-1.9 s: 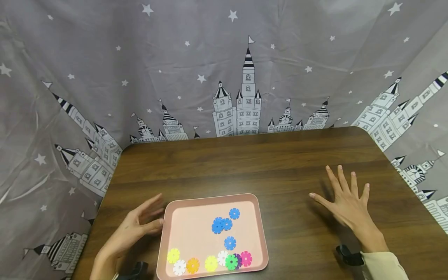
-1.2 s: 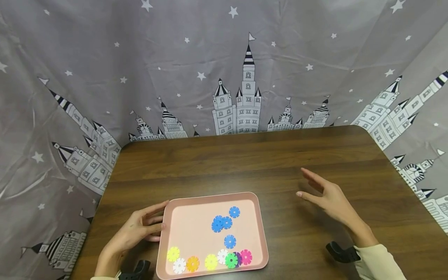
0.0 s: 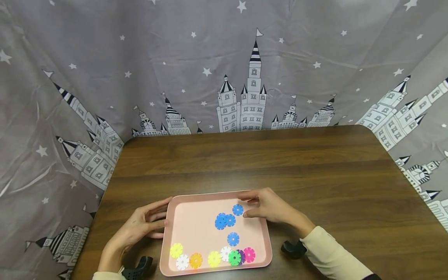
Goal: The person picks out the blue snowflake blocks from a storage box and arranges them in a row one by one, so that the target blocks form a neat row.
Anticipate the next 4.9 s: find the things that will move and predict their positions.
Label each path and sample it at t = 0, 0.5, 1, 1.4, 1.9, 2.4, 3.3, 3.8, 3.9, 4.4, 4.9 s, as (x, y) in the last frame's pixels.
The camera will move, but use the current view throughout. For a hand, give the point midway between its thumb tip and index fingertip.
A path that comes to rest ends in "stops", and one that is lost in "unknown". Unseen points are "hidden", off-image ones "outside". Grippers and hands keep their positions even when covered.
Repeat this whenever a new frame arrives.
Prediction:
blue snowflake block: (238, 210) (238, 210) (238, 211) (237, 210) (245, 203) (282, 195) (290, 204) stops
right hand: (231, 206) (227, 209) (226, 210) (225, 209) (233, 201) (270, 192) (279, 201) (278, 201) (278, 201) (272, 197) (249, 198)

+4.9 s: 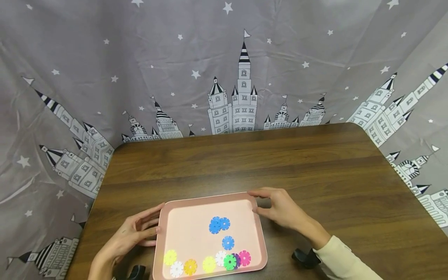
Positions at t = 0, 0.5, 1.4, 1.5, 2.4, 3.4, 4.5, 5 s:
blue snowflake block: (215, 228) (215, 228) (215, 228) (215, 228) (214, 227) (237, 213) (307, 199) (303, 201)
right hand: (242, 200) (222, 208) (204, 224) (204, 225) (203, 227) (225, 213) (295, 198) (291, 199)

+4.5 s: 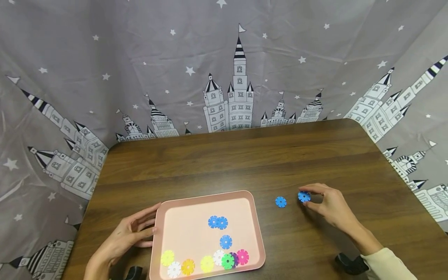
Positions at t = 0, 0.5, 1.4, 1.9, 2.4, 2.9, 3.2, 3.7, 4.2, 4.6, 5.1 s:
right hand: (292, 196) (288, 197) (287, 199) (287, 199) (284, 196) (262, 195) (246, 198) (226, 207) (213, 212) (211, 216) (211, 221)

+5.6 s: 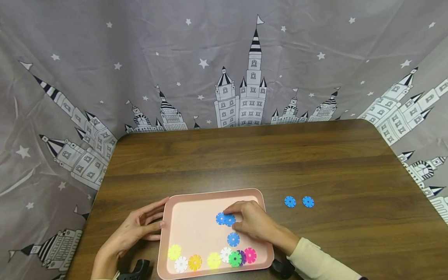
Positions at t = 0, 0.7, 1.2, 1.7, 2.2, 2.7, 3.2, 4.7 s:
blue snowflake block: (230, 220) (230, 220) (234, 216) (257, 205) (290, 199) (315, 200) (329, 200) (326, 202)
right hand: (220, 218) (217, 219) (222, 215) (244, 204) (277, 198) (302, 197) (316, 197) (308, 194)

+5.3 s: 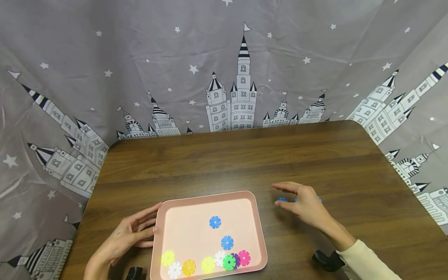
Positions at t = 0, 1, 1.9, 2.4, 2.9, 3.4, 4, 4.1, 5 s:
right hand: (265, 194) (217, 203) (203, 219) (203, 222) (204, 224) stops

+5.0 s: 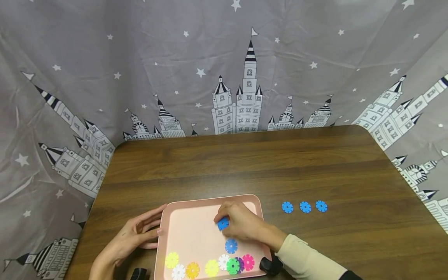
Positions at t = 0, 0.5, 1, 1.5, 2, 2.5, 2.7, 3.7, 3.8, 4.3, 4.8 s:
blue snowflake block: (223, 224) (255, 205) (291, 201) (329, 201) (339, 204) (337, 203) stops
right hand: (212, 225) (241, 205) (276, 200) (314, 199) (324, 201) (322, 201) (322, 201) (265, 211) (258, 214) (234, 233) (224, 243)

